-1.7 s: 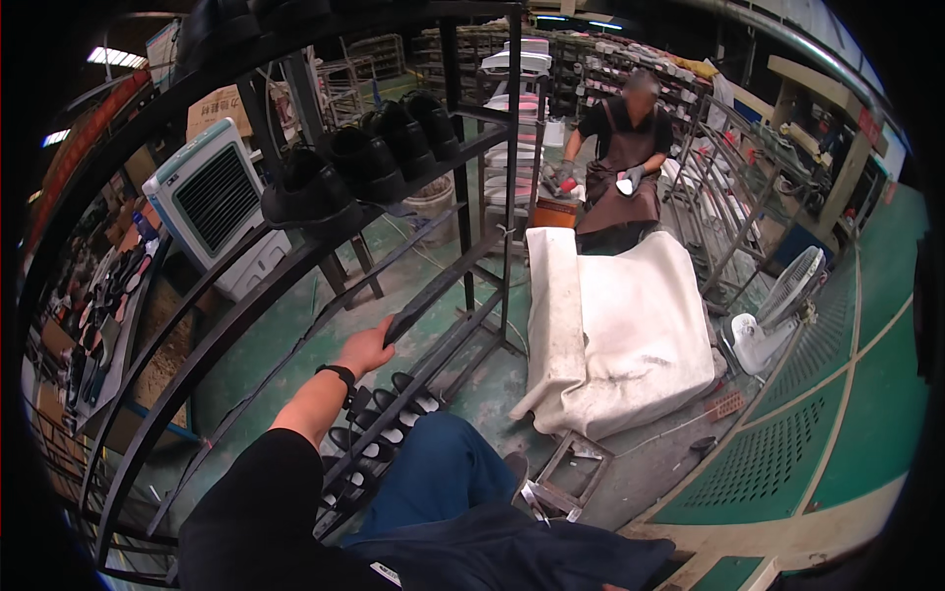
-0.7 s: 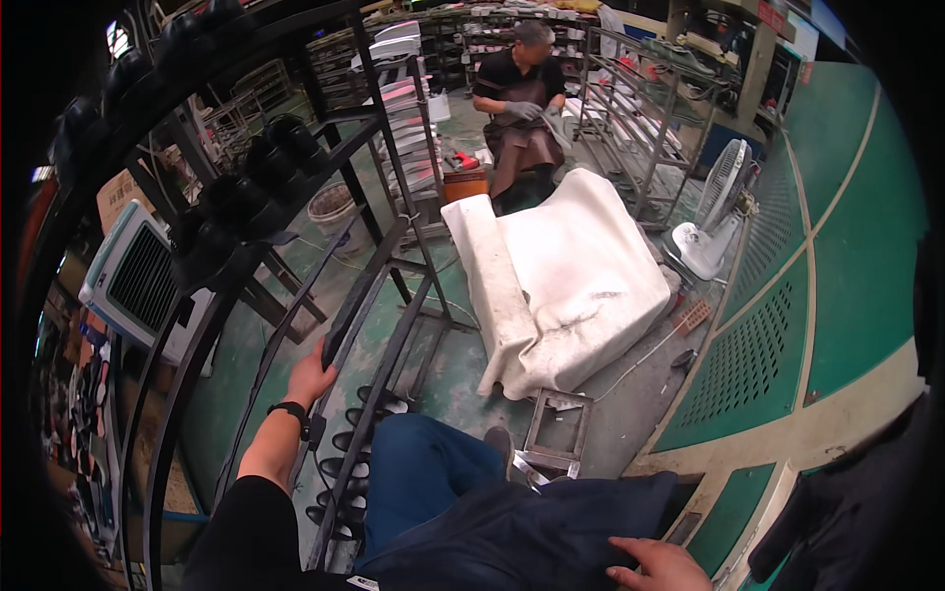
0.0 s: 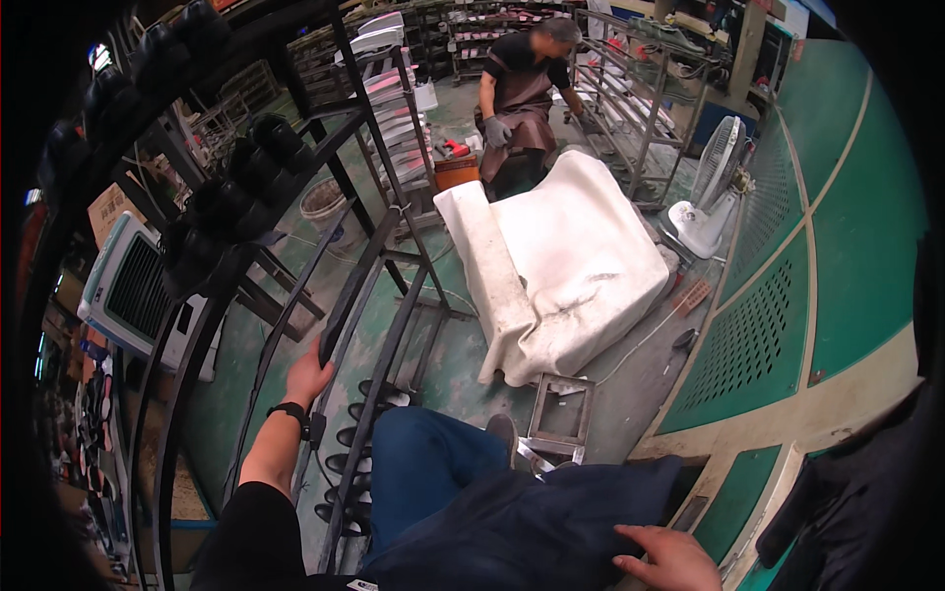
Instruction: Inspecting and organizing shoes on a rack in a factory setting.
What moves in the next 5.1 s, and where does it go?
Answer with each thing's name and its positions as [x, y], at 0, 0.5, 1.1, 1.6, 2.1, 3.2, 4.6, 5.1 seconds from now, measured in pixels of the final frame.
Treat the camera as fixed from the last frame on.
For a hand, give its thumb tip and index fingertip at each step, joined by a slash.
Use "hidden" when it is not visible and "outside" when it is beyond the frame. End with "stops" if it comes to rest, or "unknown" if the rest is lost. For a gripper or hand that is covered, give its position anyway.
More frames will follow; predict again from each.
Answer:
left hand: [329, 367]/[316, 336] [328, 368]/[316, 335] [326, 367]/[315, 334] [327, 368]/[315, 334] [330, 368]/[316, 337] [334, 368]/[322, 338] [426, 402]/[426, 392] [423, 397]/[424, 388]

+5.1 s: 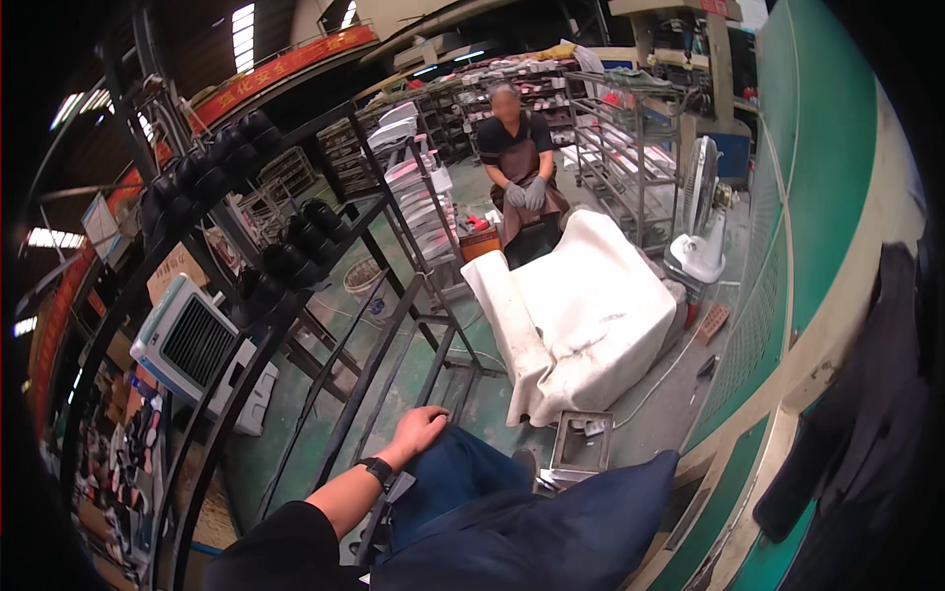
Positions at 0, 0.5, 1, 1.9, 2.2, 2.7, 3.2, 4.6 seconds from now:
black leather lace-up shoe: hidden hidden hidden [534, 524] [517, 517] [487, 512] [507, 483] [517, 516]
left hand: [443, 418]/[446, 413] [455, 418]/[456, 411] [537, 458]/[559, 438] [507, 503]/[533, 498] [488, 497]/[519, 496] [452, 505]/[488, 514] [484, 465]/[520, 471] [484, 487]/[519, 502]

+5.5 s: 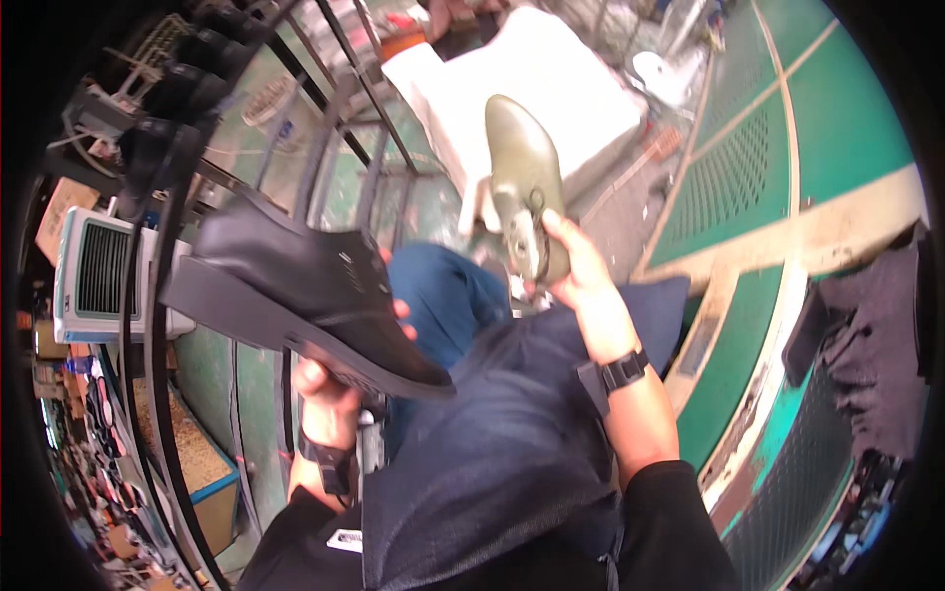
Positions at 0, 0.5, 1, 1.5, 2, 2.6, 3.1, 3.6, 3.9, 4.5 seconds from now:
black leather lace-up shoe: [303, 295] [445, 254] [495, 251] [513, 240] [514, 239] [504, 236] [423, 186] [417, 207] [373, 212] [373, 212]
olive green shoe last: [524, 185] [453, 128] [453, 128] [453, 128] hidden hidden hidden hidden hidden hidden
left hand: [314, 372]/[351, 249] [397, 284]/[381, 220] [436, 304]/[454, 270] [446, 300]/[467, 283] [438, 296]/[463, 283] [480, 338]/[456, 279] [438, 193]/[438, 182] [436, 219]/[425, 215] [414, 250]/[406, 239] [336, 205]/[329, 181]
right hand: [553, 213]/[525, 214] [505, 237]/[451, 246] [571, 235]/[518, 224] [573, 248]/[535, 231] [557, 246]/[537, 227] [544, 242]/[526, 223] [643, 175]/[623, 164] [659, 264]/[651, 258] [632, 254]/[626, 248] [535, 293]/[543, 282]

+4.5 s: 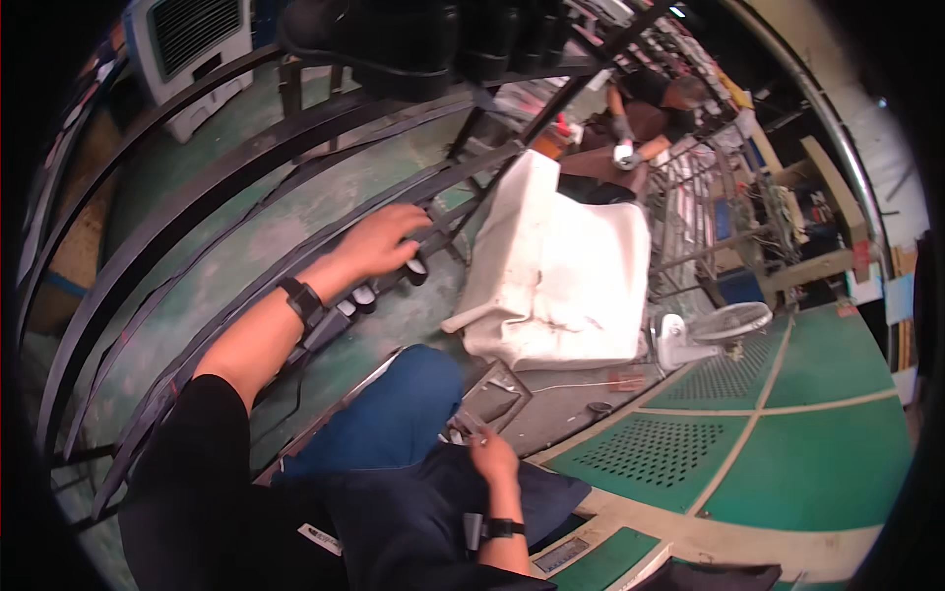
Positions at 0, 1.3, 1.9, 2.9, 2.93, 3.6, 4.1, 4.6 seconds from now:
T-shaped metal rod tool: [470, 428] [486, 418] [440, 326] [437, 291] [434, 287] [477, 329] [478, 425] [483, 427]
left hand: [413, 248]/[427, 222] [379, 226]/[378, 205] [384, 221]/[381, 196] [385, 223]/[380, 200] [384, 223]/[379, 200] [382, 218]/[379, 200] [384, 222]/[380, 199] [394, 207]/[390, 179]
right hand: [473, 436]/[482, 430] [510, 430]/[511, 429] [459, 343]/[460, 347] [450, 307]/[453, 311] [449, 302]/[452, 307] [508, 367]/[505, 355] [492, 446]/[490, 443] [491, 454]/[488, 451]

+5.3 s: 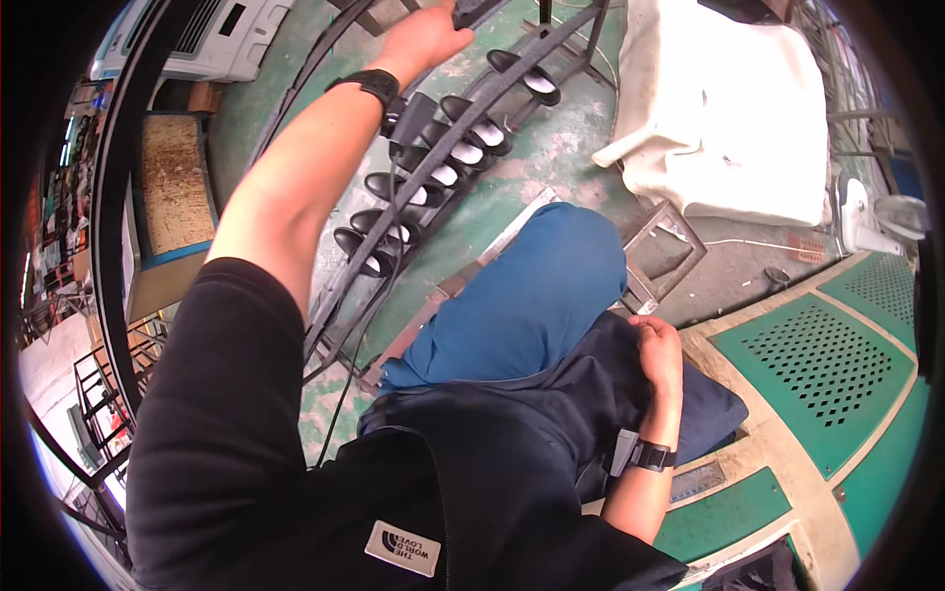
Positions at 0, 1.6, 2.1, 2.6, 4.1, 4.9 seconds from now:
black leather lace-up shoe: hidden hidden hidden hidden outside [580, 360]
left hand: [462, 30]/[442, 6] [642, 213]/[650, 198] [621, 221]/[623, 197] [631, 220]/[633, 196] outside/[693, 548] [558, 341]/[590, 338]
right hand: [640, 321]/[630, 318] [761, 582]/outside [748, 565]/[743, 566] [744, 580]/[743, 582] outside [698, 331]/[677, 312]

